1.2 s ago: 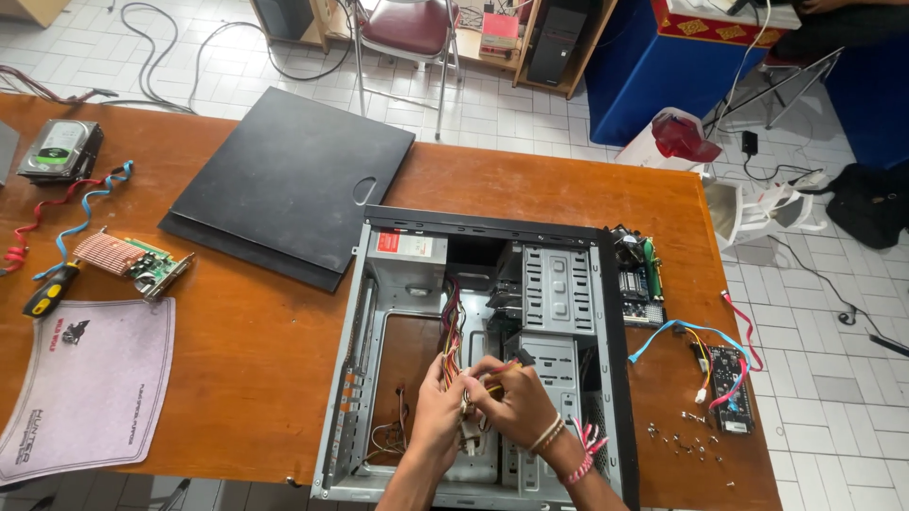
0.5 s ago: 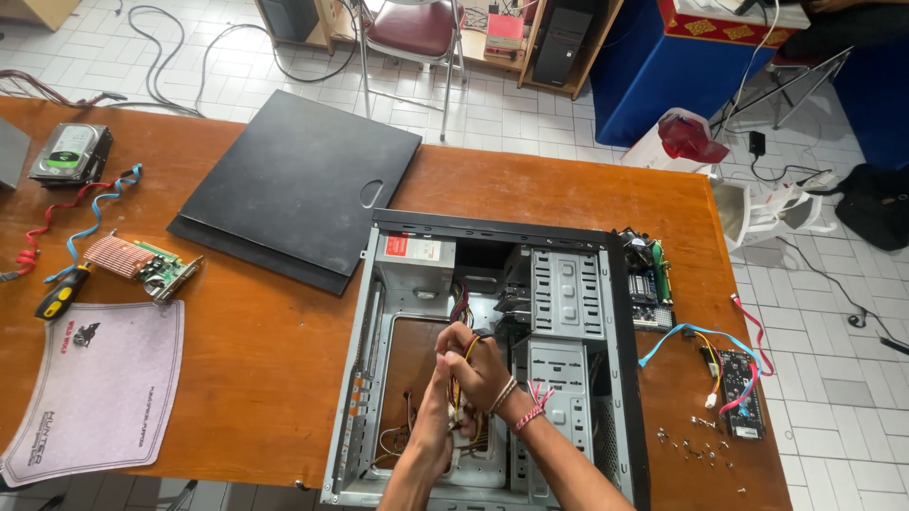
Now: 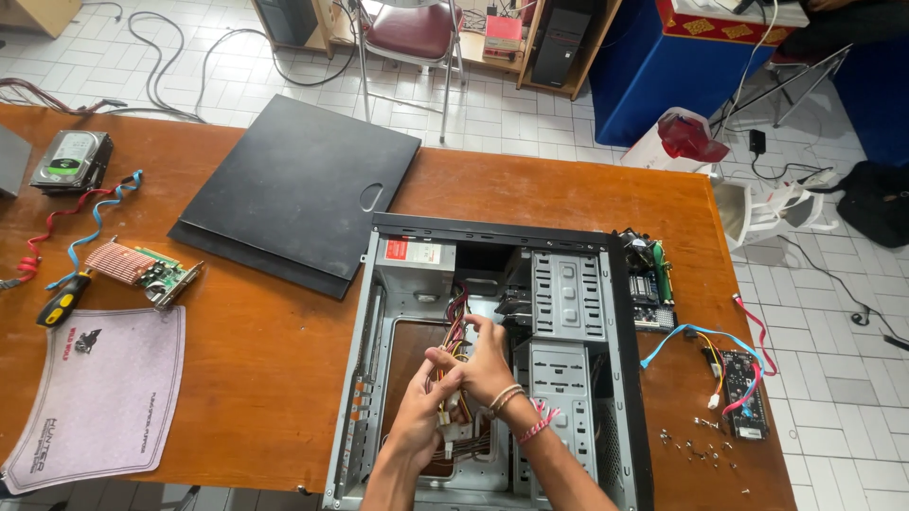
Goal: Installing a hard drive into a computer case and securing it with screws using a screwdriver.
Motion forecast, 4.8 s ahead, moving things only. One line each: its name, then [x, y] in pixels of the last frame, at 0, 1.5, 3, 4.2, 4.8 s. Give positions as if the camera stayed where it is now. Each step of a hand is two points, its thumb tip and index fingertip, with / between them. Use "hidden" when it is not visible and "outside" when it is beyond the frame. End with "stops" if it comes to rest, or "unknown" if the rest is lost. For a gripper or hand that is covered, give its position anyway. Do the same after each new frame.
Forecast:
bundle of multicolored power supply cables: [453, 355] [511, 271] [510, 286] [511, 279] [511, 278]
left hand: [464, 372]/[459, 349] [509, 281]/[507, 263] [502, 319]/[532, 274] [513, 284]/[515, 272] [532, 284]/[539, 281]
right hand: [430, 355]/[462, 321] [540, 324]/[544, 301] stops

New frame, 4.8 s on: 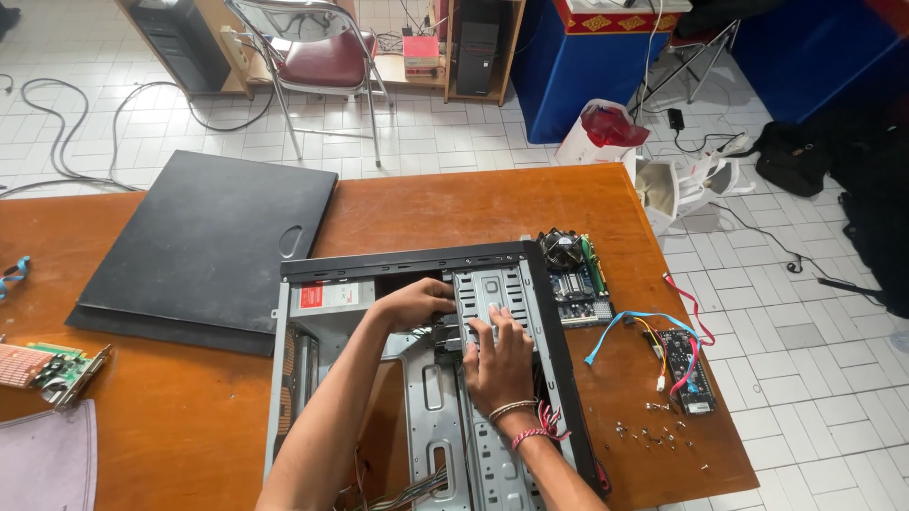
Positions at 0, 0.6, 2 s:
bundle of multicolored power supply cables: [442, 302] [441, 303] [422, 303]
left hand: [460, 306]/[469, 301] [430, 307]/[430, 282] [291, 358]/[257, 353]
right hand: [472, 343]/[472, 324] [477, 346]/[474, 327] [572, 278]/[599, 297]

